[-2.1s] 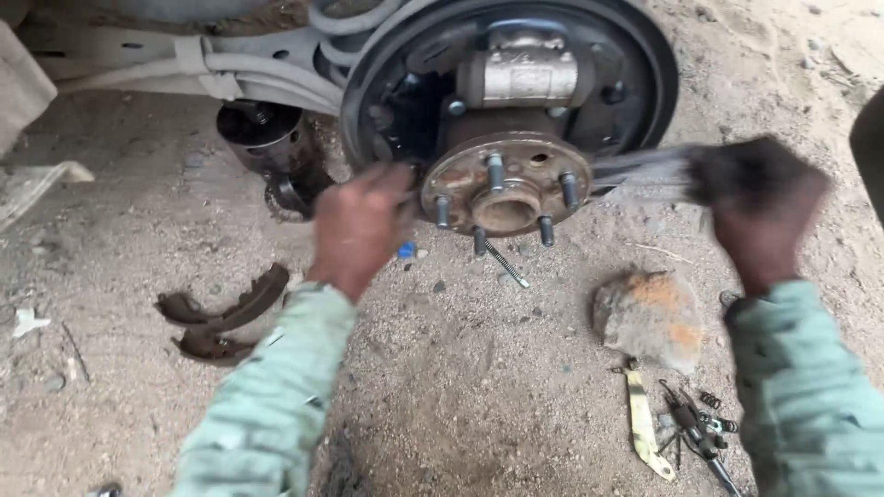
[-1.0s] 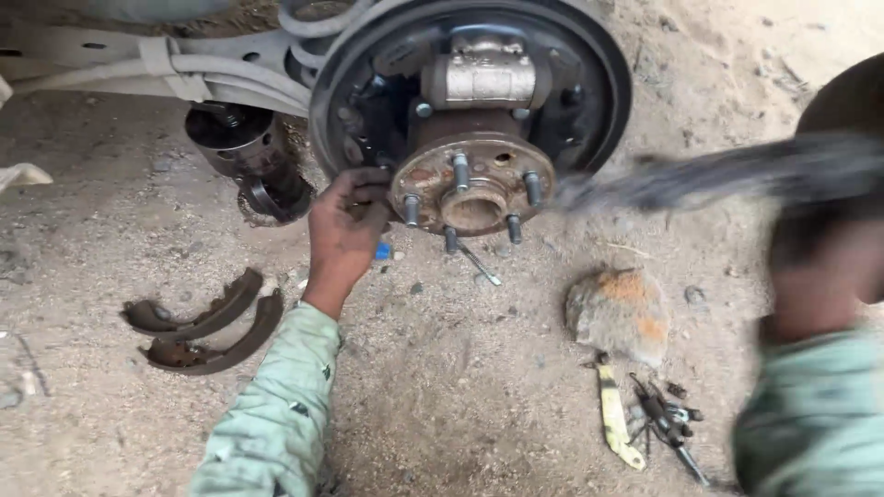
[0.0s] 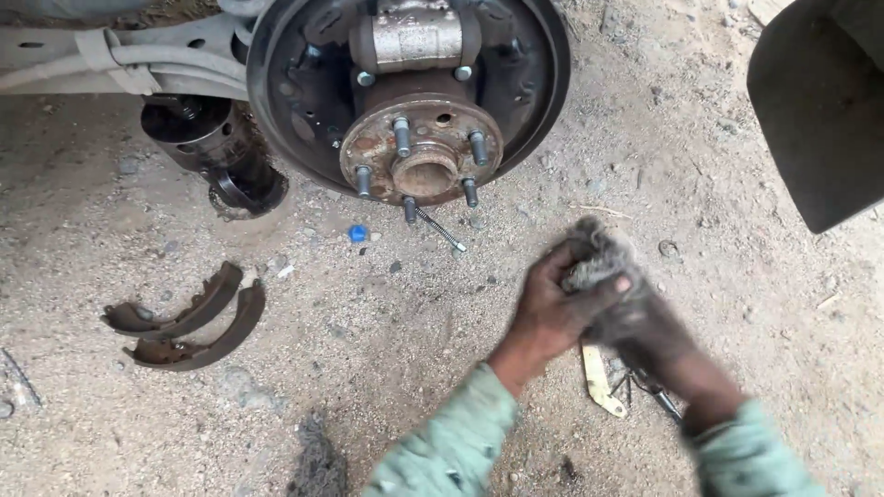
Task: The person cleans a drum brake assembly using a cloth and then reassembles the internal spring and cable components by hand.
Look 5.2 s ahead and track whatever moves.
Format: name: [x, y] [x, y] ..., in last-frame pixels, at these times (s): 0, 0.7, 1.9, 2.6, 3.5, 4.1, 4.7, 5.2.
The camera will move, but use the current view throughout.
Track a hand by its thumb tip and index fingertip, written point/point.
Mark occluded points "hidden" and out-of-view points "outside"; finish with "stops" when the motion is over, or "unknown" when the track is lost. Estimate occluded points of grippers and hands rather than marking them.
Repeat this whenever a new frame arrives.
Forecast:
dirty grey cloth: [597, 262] [501, 185] [609, 85] [428, 224] [420, 247] [318, 194] [424, 232] [299, 176]
spring-wrapped brake cable: [438, 228] [345, 224] [326, 110] [307, 119] [313, 114] [316, 119] [306, 119] [314, 122]
left hand: [615, 288]/[611, 260] [350, 271]/[333, 218] [318, 60]/[278, 17] [302, 61]/outside [314, 58]/outside [316, 66]/[271, 1] [302, 80]/[274, 16] [311, 79]/[284, 16]
right hand: [572, 317]/[562, 266] [496, 216]/[480, 198] [607, 104]/[622, 75] [429, 209]/[434, 198] [424, 229]/[435, 214] [307, 199]/[313, 182] [417, 222]/[435, 207] [273, 198]/[278, 171]

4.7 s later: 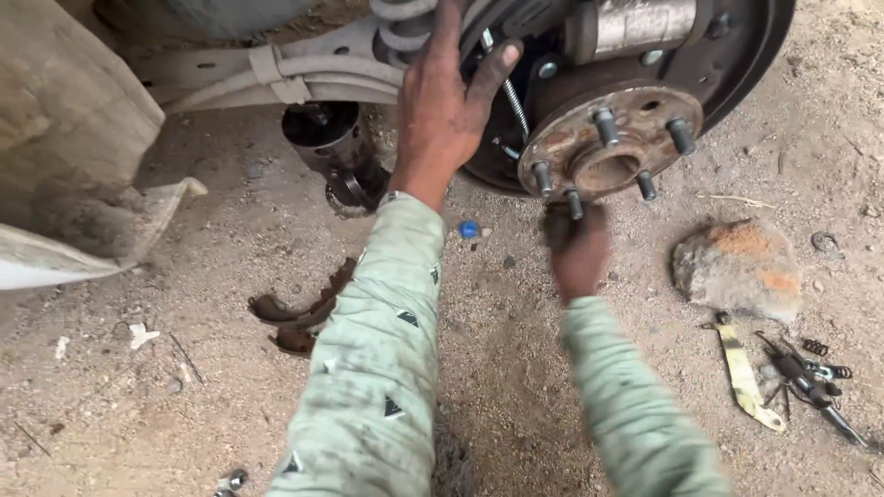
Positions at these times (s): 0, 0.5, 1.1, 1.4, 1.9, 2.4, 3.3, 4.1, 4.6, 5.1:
dirty grey cloth: [564, 218] [471, 161] [470, 166] [452, 160] [506, 158] [490, 137] [473, 178] [481, 185] [491, 136] [508, 240]
left hand: [516, 58]/outside [523, 56]/outside [524, 50]/outside [520, 54]/outside [529, 57]/outside [525, 49]/outside [520, 52]/outside [528, 54]/outside [528, 47]/outside [500, 47]/outside
right hand: [557, 208]/[576, 192] [444, 185]/[451, 157] [474, 210]/[460, 171] [439, 186]/[435, 160] [428, 213]/[456, 171] [442, 167]/[449, 130] [447, 203]/[460, 168] [441, 245]/[454, 200] [460, 144]/[481, 99] [499, 255]/[503, 233]

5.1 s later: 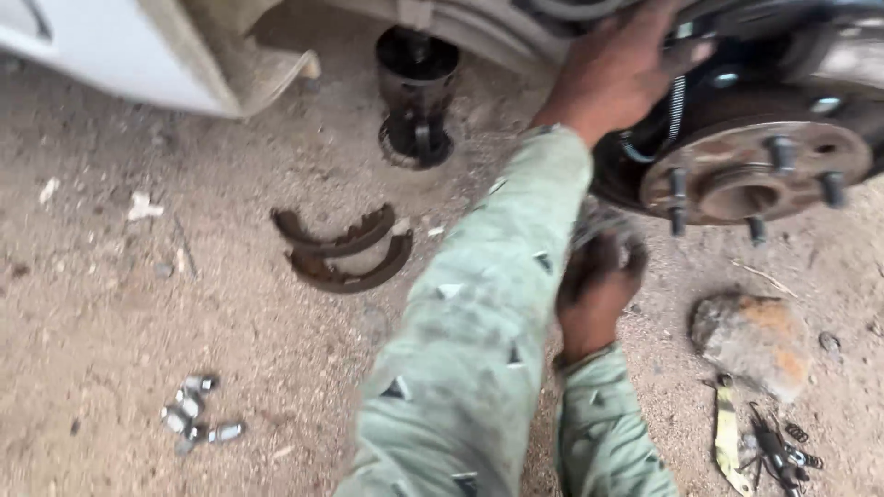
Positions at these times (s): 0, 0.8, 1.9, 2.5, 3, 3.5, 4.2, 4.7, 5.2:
dirty grey cloth: [602, 232] [641, 220] [569, 221] [606, 192] [603, 225] [590, 181] [572, 291] [506, 356] [619, 222]
spring-wrapped brake cable: [677, 105] [719, 84] [657, 113] [676, 123] [677, 121] [674, 119] [669, 117] hidden hidden
left hand: [716, 37]/outside [746, 11]/outside [691, 56]/outside [708, 68]/outside [711, 57]/outside [704, 61]/[688, 7] [708, 72]/[683, 12] unknown
right hand: [586, 244]/[601, 224] [640, 157]/[646, 148] [546, 222]/[599, 202] [544, 214]/[610, 186] [565, 213]/[629, 204] [544, 209]/[589, 184] [638, 270]/[626, 265] [498, 381]/[501, 342] [625, 225]/[627, 211]

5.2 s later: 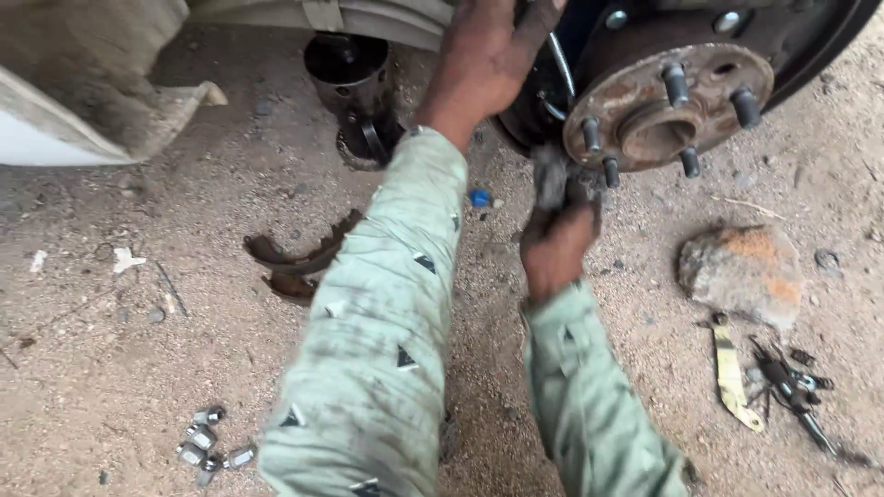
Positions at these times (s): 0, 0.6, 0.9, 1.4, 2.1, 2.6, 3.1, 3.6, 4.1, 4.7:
dirty grey cloth: [564, 182] [510, 146] [534, 124] [546, 129] [530, 177] [669, 250] [538, 185] [515, 320] [632, 185] [552, 173]
spring-wrapped brake cable: hidden [559, 70] [551, 88] [492, 123] [517, 200] [564, 201] [527, 204] [623, 191] stops
right hand: [570, 184]/[570, 169] [507, 160]/[513, 146] [502, 150]/[512, 134] [526, 154]/[550, 135] [522, 210]/[510, 206] [688, 260]/[668, 234] [554, 166]/[533, 170] [559, 273]/[560, 264] [611, 185]/[618, 168] [538, 164]/[537, 157]

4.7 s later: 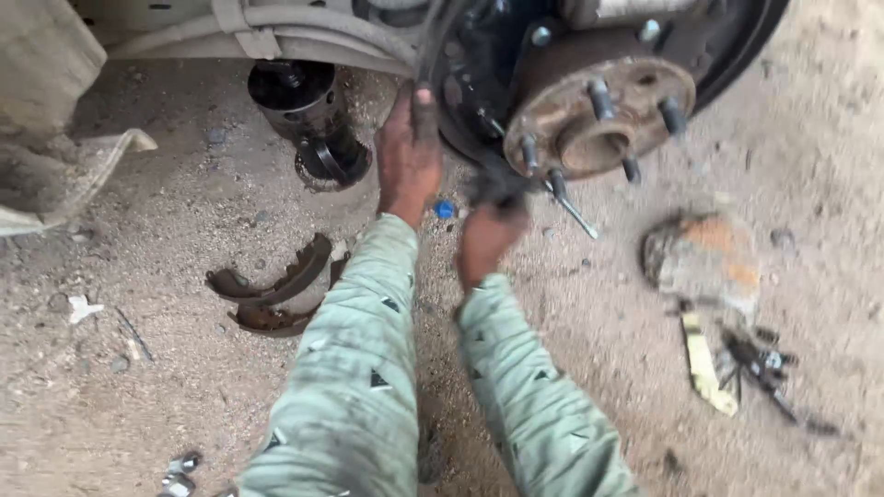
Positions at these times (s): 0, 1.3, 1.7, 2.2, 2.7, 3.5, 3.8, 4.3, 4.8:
dirty grey cloth: [497, 186] [462, 168] [448, 144] [492, 175] [545, 190] [610, 216] [694, 95] [703, 93] [596, 181]
left hand: [422, 87]/[423, 73] [357, 72]/[400, 88] [377, 62]/[414, 77] [367, 64]/[399, 71] [383, 65]/[409, 80] [421, 104]/[415, 100] [432, 89]/[420, 95] [434, 89]/[424, 98] [439, 92]/[428, 100]
right hand: [481, 178]/[481, 171] [439, 169]/[446, 169] [428, 153]/[428, 148] [463, 178]/[464, 165] [536, 202]/[532, 194] [626, 213]/[633, 206] [681, 129]/[698, 99] [711, 94]/[715, 98] [588, 174]/[596, 163]

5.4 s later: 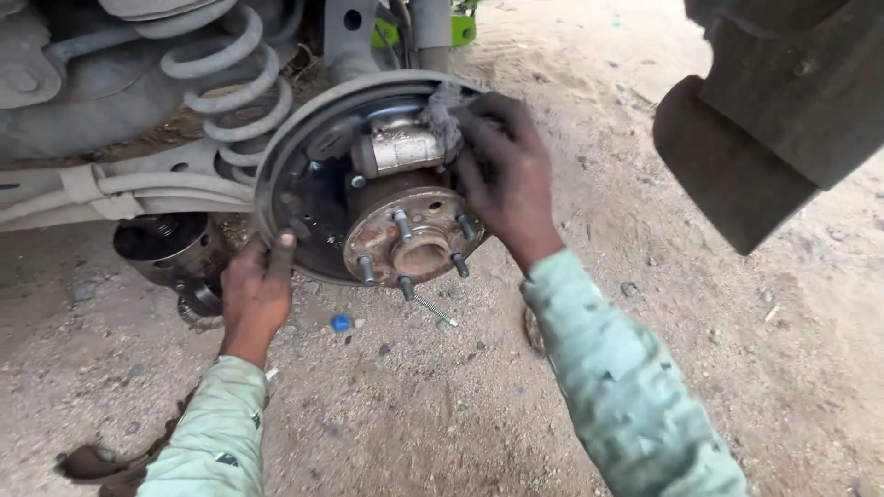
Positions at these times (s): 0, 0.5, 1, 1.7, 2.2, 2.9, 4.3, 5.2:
dirty grey cloth: [449, 113] [472, 151] [497, 206] [455, 143] [292, 221] [288, 217] [284, 240] [301, 293]
left hand: [290, 232]/[285, 235] [285, 234]/[286, 238] [279, 229]/[278, 238] [236, 197]/[243, 187] [234, 197]/[248, 177] [205, 217]/[249, 192] [188, 218]/[248, 181] [209, 220]/[251, 190]
right hand: [479, 153]/[474, 125] [492, 176]/[487, 156] [497, 211]/[492, 198] [474, 164]/[470, 146] [321, 235]/[323, 230] [301, 252]/[301, 242] [302, 272]/[300, 252] [317, 315]/[320, 289]

